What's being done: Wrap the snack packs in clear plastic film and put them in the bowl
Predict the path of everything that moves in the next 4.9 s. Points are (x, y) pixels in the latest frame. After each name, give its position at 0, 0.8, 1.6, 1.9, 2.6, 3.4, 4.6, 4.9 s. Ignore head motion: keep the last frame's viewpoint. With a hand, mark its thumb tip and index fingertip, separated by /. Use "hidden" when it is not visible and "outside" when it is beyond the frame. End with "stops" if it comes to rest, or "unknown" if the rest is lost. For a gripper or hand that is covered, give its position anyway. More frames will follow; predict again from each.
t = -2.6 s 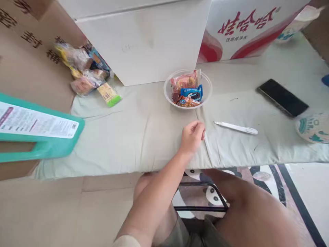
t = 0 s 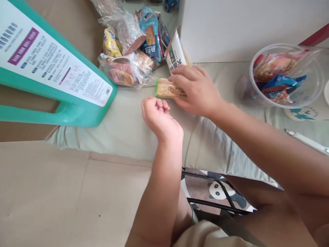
green-edged cracker pack: (170, 89) (283, 116) (238, 127) (240, 133) (277, 131) (276, 123) (263, 132) (262, 135)
clear plastic film: (169, 89) (275, 113) (230, 125) (233, 132) (265, 128) (261, 121) (248, 128) (246, 130)
white utility knife: (307, 141) (307, 141) (302, 134) outside outside outside (314, 136) outside
left hand: (150, 96)/(154, 105) (278, 121)/(271, 127) (264, 107)/(271, 121) (264, 119)/(272, 132) (296, 127)/(265, 123) (306, 137)/(269, 108) (270, 133)/(243, 123) (263, 136)/(255, 112)
right hand: (176, 97)/(166, 84) (283, 137)/(312, 115) (308, 142)/(305, 136) (319, 148)/(320, 150) (328, 147)/(299, 143) (320, 148)/(283, 156) (297, 138)/(290, 130) (301, 140)/(295, 129)

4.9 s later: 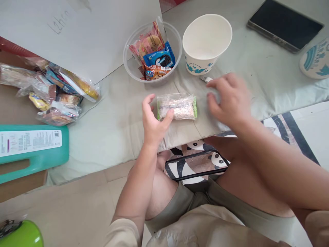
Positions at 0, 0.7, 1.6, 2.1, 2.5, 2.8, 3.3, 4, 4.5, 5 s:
green-edged cracker pack: (177, 108) (179, 112) (179, 112) (179, 112) (179, 112) (179, 112) (179, 112) (180, 112) (177, 116) (188, 110)
clear plastic film: (177, 107) (172, 109) (179, 105) (174, 110) (177, 123) (180, 128) (185, 132) (180, 122) (173, 124) (175, 126)
left hand: (173, 111)/(156, 96) (148, 106)/(145, 99) (150, 102)/(148, 100) (141, 123)/(145, 125) (162, 145)/(164, 146) (165, 146)/(161, 157) (154, 128)/(159, 119) (141, 105)/(136, 99) (141, 99)/(137, 97) (160, 119)/(139, 96)
right hand: (208, 96)/(202, 89) (203, 103)/(193, 104) (206, 98)/(198, 81) (211, 105)/(205, 110) unknown

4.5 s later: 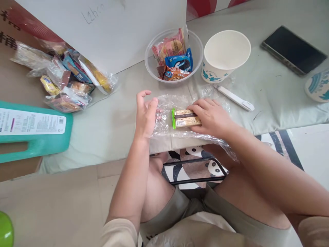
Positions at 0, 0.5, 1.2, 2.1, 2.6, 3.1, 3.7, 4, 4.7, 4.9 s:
green-edged cracker pack: (186, 118) (199, 113) (208, 97) (210, 93) (207, 70) (202, 32) (170, 61) (172, 63) stops
green-edged cracker pack: hidden hidden (219, 91) (226, 85) (225, 58) (225, 7) (175, 49) (173, 46) (167, 40) (166, 38)
clear plastic film: (182, 125) (184, 127) (188, 121) (189, 121) (188, 121) (194, 121) stops
left hand: (156, 97)/(151, 94) (170, 119)/(154, 94) (162, 117)/(154, 99) (153, 116)/(151, 113) (167, 115)/(167, 102) (167, 117)/(169, 101) (171, 117)/(173, 102) stops
right hand: (191, 124)/(188, 111) (201, 122)/(194, 108) (210, 107)/(207, 97) (212, 100)/(208, 90) unknown

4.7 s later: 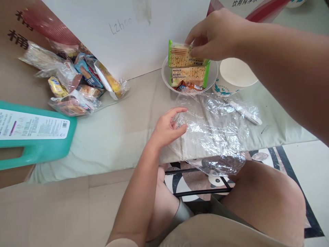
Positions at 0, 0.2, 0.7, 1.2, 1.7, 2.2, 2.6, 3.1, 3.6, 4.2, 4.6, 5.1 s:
green-edged cracker pack: (186, 55) (187, 53) (191, 57) (190, 64) (195, 62) stops
clear plastic film: (212, 133) (212, 133) (214, 133) (213, 134) (214, 132) (201, 136) (201, 140) (202, 143) (218, 135) (210, 138) (198, 128) (200, 127)
left hand: (186, 127)/(187, 112) (187, 127)/(187, 112) (187, 127)/(188, 112) (188, 127)/(188, 112) (185, 127)/(185, 111) (182, 142)/(174, 116) (179, 154)/(176, 136) (180, 160)/(176, 135) (187, 151)/(178, 132) (188, 147)/(191, 135) (168, 119)/(167, 110) (167, 126)/(165, 118)
right hand: (194, 52)/(187, 47) (194, 51)/(188, 45) (196, 53)/(192, 55) (194, 54)/(191, 53) (233, 134)/(224, 132) (210, 131)/(203, 115) (210, 128)/(204, 114) (214, 126)/(208, 113) (219, 165)/(215, 153) (208, 162)/(205, 165) (224, 151)/(216, 150) (221, 151)/(217, 153)

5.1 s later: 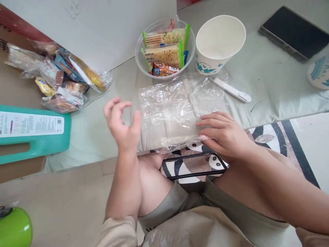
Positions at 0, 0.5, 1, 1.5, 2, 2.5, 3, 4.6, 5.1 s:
clear plastic film: (181, 112) (188, 106) (193, 104) (194, 110) (194, 104) (198, 105) (192, 107) (188, 107) (189, 107)
left hand: (143, 115)/(139, 107) (162, 135)/(169, 132) (153, 122)/(154, 123) (160, 128)/(159, 127) (154, 116)/(154, 119) (164, 105)/(169, 110) (157, 116)/(157, 118) (155, 115)/(151, 114) (150, 111)/(147, 110)
right hand: (201, 135)/(199, 137) (209, 132)/(198, 127) (230, 116)/(227, 114) (238, 99)/(244, 90) (235, 97)/(235, 104) (238, 96)/(231, 104) (235, 98)/(233, 102) unknown

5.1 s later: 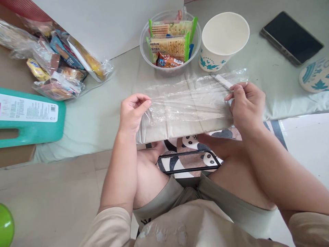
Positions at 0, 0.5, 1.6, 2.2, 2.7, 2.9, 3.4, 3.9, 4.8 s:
clear plastic film: (190, 101) (191, 97) (186, 101) (186, 102) (186, 99) (187, 98) (187, 99) (185, 97) (183, 109)
left hand: (152, 102)/(149, 102) (152, 95)/(151, 95) (154, 89)/(148, 92) (156, 100)/(143, 81) (156, 117)/(143, 108) (163, 119)/(149, 106) (151, 99)/(141, 99) (146, 100)/(139, 101) (152, 115)/(149, 109)

